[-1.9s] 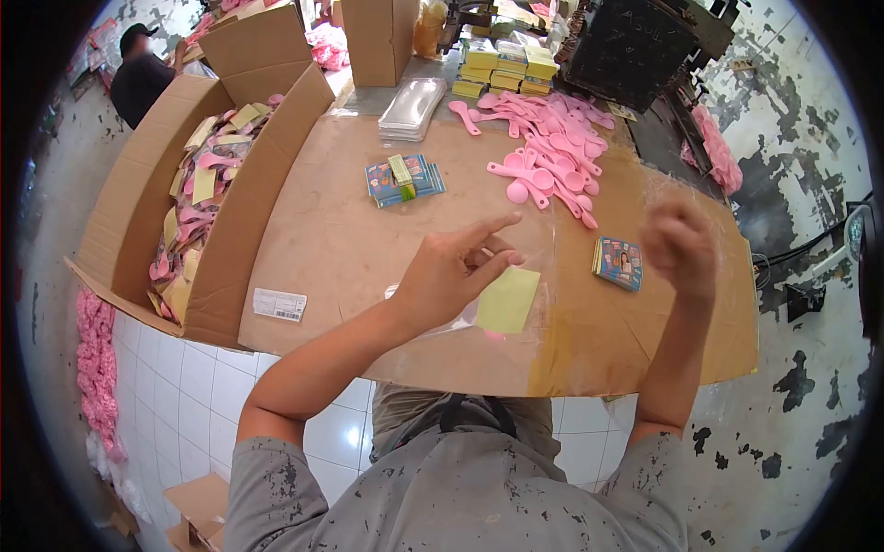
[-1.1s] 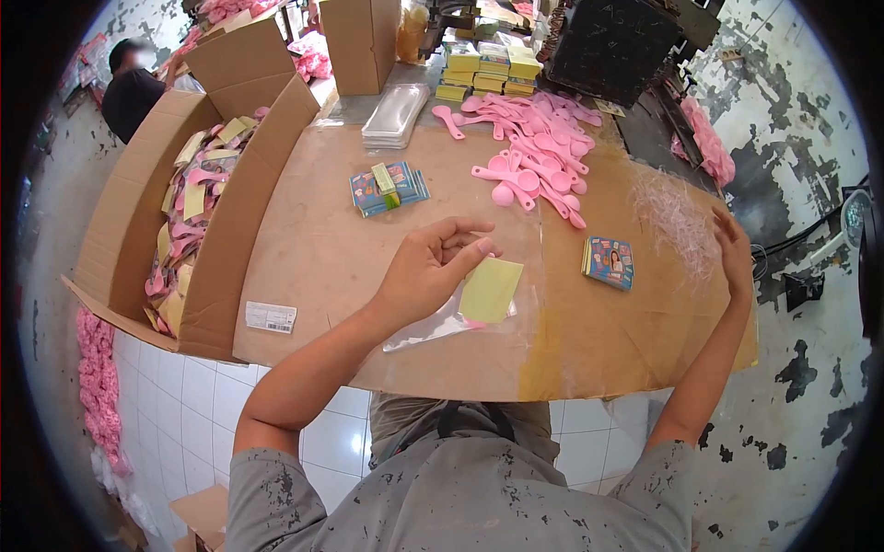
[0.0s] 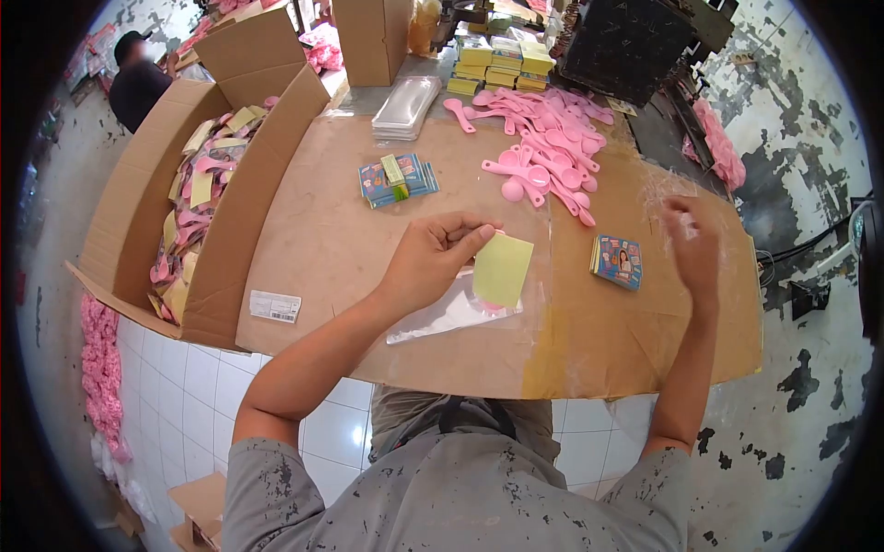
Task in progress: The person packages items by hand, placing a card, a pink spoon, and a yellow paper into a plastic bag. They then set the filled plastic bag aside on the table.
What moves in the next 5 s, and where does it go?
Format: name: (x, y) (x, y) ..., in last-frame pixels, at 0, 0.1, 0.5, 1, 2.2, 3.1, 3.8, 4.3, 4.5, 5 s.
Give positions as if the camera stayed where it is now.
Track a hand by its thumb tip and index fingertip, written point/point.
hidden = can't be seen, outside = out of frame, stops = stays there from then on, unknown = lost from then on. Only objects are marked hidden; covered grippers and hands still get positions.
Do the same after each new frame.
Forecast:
clear plastic bag: (504, 269) (506, 269) (509, 270) (521, 280) (454, 179) hidden hidden hidden hidden hidden
blue card with yellow back: (503, 269) (504, 269) (509, 270) (517, 280) (453, 169) hidden hidden hidden hidden hidden
pink plastic spoon: (493, 305) (496, 305) (501, 310) (508, 316) (476, 218) hidden hidden hidden hidden hidden
clear plastic bag: (446, 315) (446, 315) (446, 315) (446, 315) (446, 315) (462, 299) (482, 279) (469, 286) (474, 292) (487, 278)
blue card with yellow back: (619, 261) (619, 261) (619, 261) (619, 261) hidden (625, 240) (536, 304) (555, 260) (530, 281) (502, 269)
left hand: (489, 230)/(500, 230) (490, 232)/(501, 232) (491, 238)/(502, 230) (493, 250)/(508, 244) (431, 180)/(439, 174) (483, 269)/(484, 257) (483, 235)/(482, 224) (501, 259)/(499, 226) (509, 280)/(516, 241) (504, 274)/(510, 233)
right hand: (666, 218)/(671, 201) (596, 246)/(596, 220) (534, 243)/(527, 233) (549, 252)/(537, 246) (576, 236)/(569, 209) (638, 246)/(640, 242) (537, 304)/(527, 290) (557, 260)/(559, 229) (532, 275)/(531, 244) (526, 274)/(526, 252)

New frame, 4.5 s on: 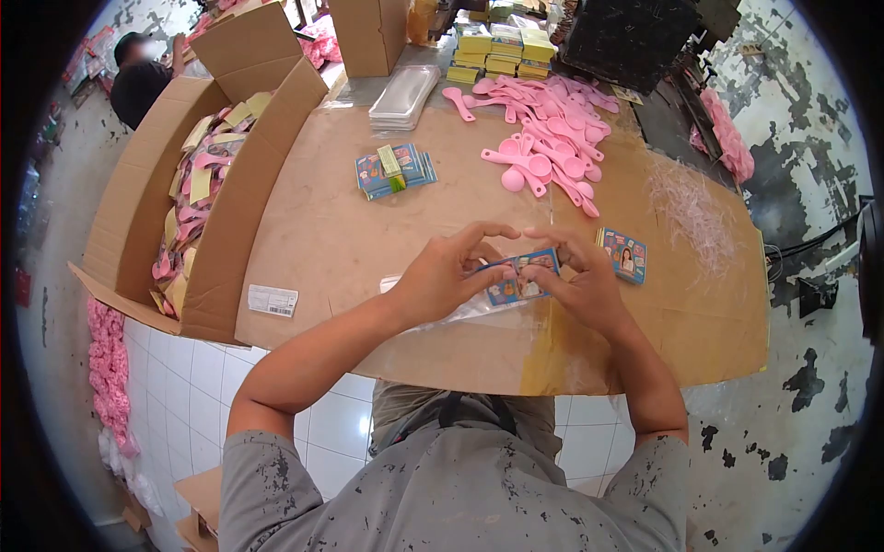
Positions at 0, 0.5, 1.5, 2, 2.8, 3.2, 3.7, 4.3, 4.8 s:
clear plastic bag: (467, 287) (482, 271) (482, 274) (480, 286) (519, 257) (490, 265) (488, 285) (488, 311) (495, 321)
blue card with yellow back: (521, 277) (497, 263) (480, 275) (478, 295) (512, 277) (495, 294) (485, 315) (484, 333) (488, 344)
pink plastic spoon: hidden hidden (551, 198) (522, 224) (525, 246) (493, 255) (504, 272) hidden hidden
left hand: (506, 273)/(513, 233) (501, 267)/(508, 224) (499, 255)/(507, 227) (499, 252)/(508, 241) (504, 292)/(517, 227) (494, 258)/(513, 221) (502, 268)/(502, 213) (505, 282)/(526, 227) (511, 293)/(530, 239)
right hand: (530, 268)/(529, 236) (524, 267)/(524, 244) (554, 199)/(560, 144) (538, 211)/(538, 177) (549, 225)/(544, 212) (542, 213)/(543, 200) (518, 237)/(517, 208) (577, 242)/(579, 227) (538, 250)/(541, 234)

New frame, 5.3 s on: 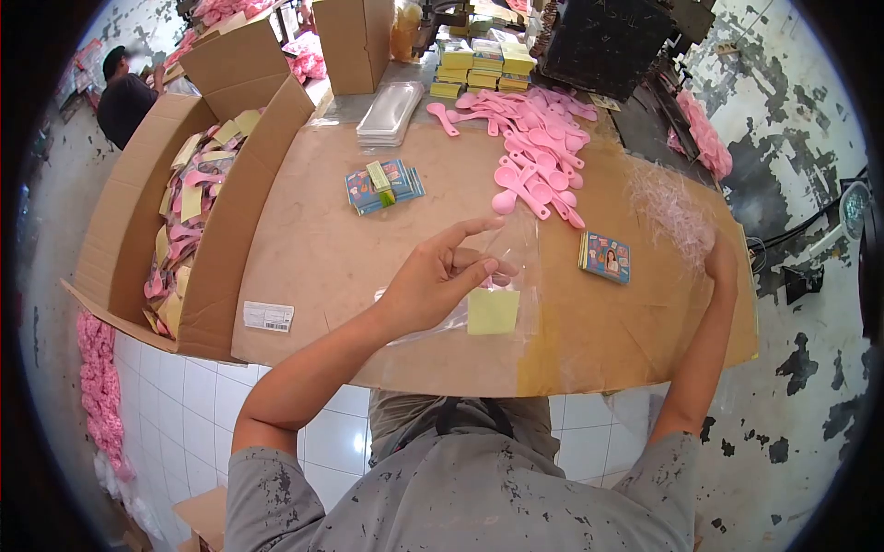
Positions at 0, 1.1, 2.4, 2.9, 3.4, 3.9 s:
blue card with yellow back: (493, 310) (496, 301) (502, 292) (504, 298) (503, 297) (502, 276)
pink plastic spoon: (492, 283) (489, 270) (495, 256) (493, 262) (494, 258) (489, 238)
left hand: (494, 263)/(501, 225) (485, 257)/(497, 252) (478, 253)/(491, 237) (479, 245)/(491, 245) (483, 255)/(490, 245) (491, 267)/(496, 252)
right hand: (716, 241)/(718, 225) (714, 223)/(714, 210) (531, 251)/(522, 238) (537, 256)/(523, 247) (527, 256)/(519, 230) (528, 267)/(515, 240)

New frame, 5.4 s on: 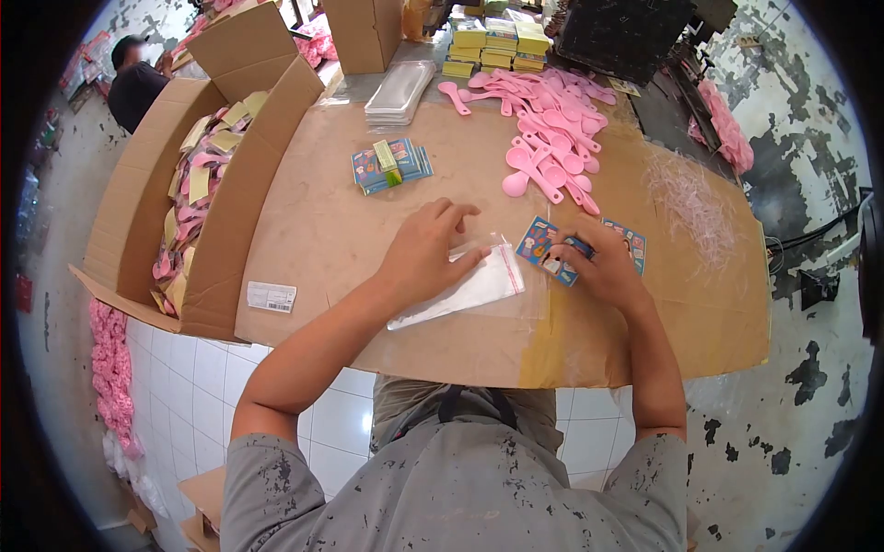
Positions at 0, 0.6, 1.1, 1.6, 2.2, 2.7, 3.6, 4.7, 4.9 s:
clear plastic bag: (461, 287) (460, 281) (463, 284) (479, 282) (480, 258) (482, 260) (487, 294) stops
blue card with yellow back: (554, 251) (542, 228) (528, 262) (481, 280) (474, 261) (475, 265) (482, 313) stops
pink plastic spoon: hidden hidden hidden hidden (539, 198) (547, 216) (481, 311) (498, 273) (501, 267)
left hand: (474, 246)/(472, 229) (484, 241)/(480, 221) (492, 254)/(492, 222) (498, 270)/(508, 232) (490, 245)/(497, 215) (493, 251)/(499, 223) (502, 281)/(524, 250) (491, 269)/(503, 227) (495, 269)/(508, 227)
right hand: (558, 255)/(558, 239) (559, 240)/(562, 208) (545, 261)/(535, 227) (527, 271)/(522, 261) (572, 191)/(566, 186) (589, 197)/(581, 191) (535, 270)/(522, 266) (508, 232)/(511, 217) (559, 196)/(563, 184)

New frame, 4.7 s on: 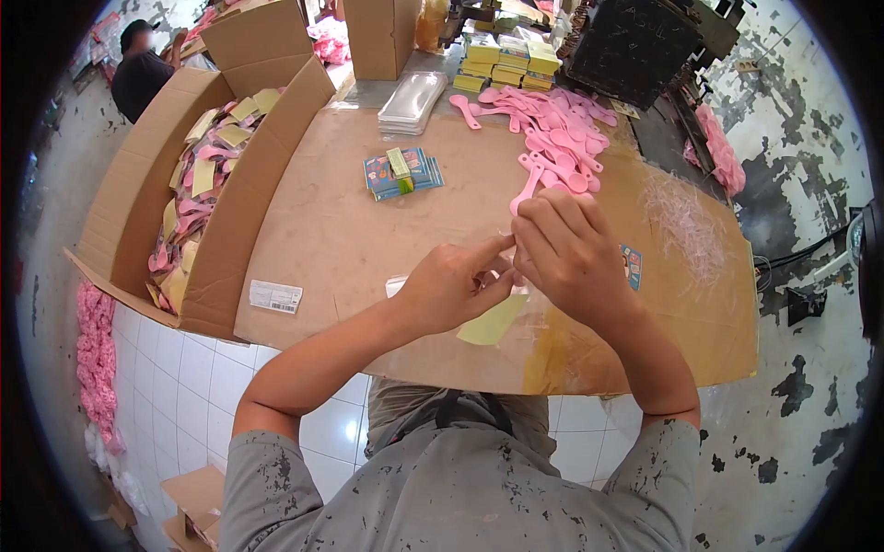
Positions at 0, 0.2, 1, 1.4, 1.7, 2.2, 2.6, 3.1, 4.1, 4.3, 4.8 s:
clear plastic bag: (500, 297) (504, 297) (509, 289) (508, 282) (515, 281) (520, 285) (520, 281) (477, 190) hidden hidden hidden
blue card with yellow back: (492, 320) (494, 316) (506, 297) (505, 292) (512, 286) (517, 289) (516, 286) (479, 197) hidden hidden hidden
pink plastic spoon: (513, 283) (515, 277) (508, 262) (508, 257) (512, 250) (515, 253) (510, 247) hidden hidden hidden hidden
clear plastic bag: (480, 300) (480, 300) (480, 300) (480, 300) (480, 300) (480, 300) (480, 300) (480, 300) (480, 300) (480, 300) (494, 284)
left hand: (505, 279)/(517, 239) (510, 278)/(523, 239) (509, 250)/(517, 229) (506, 250)/(513, 232) (502, 252)/(513, 239) (498, 253)/(514, 243) (499, 248)/(513, 239) (453, 198)/(458, 188) (484, 258)/(487, 231) (484, 276)/(485, 250) (479, 262)/(481, 247)
right hand: (525, 244)/(530, 230) (574, 213)/(578, 202) (669, 235)/(667, 222) (532, 260)/(525, 240) (542, 253)/(536, 245) (551, 260)/(542, 251) (537, 266)/(530, 231) (598, 248)/(599, 216) (746, 521)/(750, 517) (642, 255)/(645, 243) (638, 251)/(642, 239)

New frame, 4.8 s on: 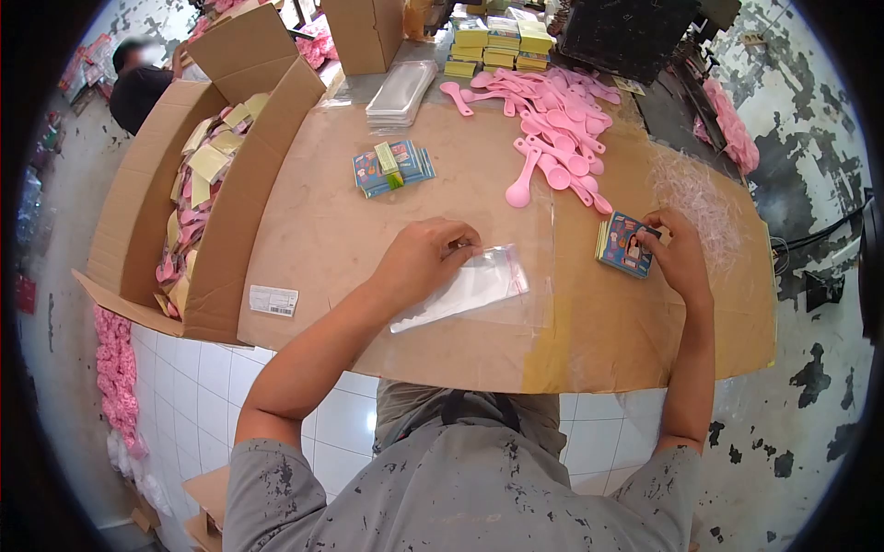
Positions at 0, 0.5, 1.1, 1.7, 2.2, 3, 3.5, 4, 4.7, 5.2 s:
clear plastic bag: (463, 288) (457, 289) (439, 292) (459, 281) (460, 283) (462, 288) (448, 286) (459, 290) (431, 325) (387, 320)
blue card with yellow back: (631, 241) (620, 232) (545, 249) (523, 270) (475, 286) (474, 283) (474, 277) (478, 283) (451, 320) (479, 271)
pink plastic spoon: hidden hidden hidden hidden hidden (545, 152) (549, 221) (529, 223) (486, 296) (503, 249)
left hand: (472, 256)/(473, 240) (478, 269)/(478, 265) (484, 260)/(482, 260) (496, 271)/(503, 242) (492, 250)/(494, 225) (495, 255)/(503, 229) (494, 254)/(502, 222) (496, 255)/(504, 239) (496, 265)/(513, 240) (497, 274)/(515, 225)
right hand: (645, 237)/(650, 224) (640, 232)/(642, 218) (559, 240)/(553, 221) (533, 260)/(527, 242) (524, 271)/(515, 250) (561, 165)/(563, 150) (553, 211)/(552, 171) (539, 214)/(562, 168) (536, 241)/(519, 232) (542, 224)/(548, 218)

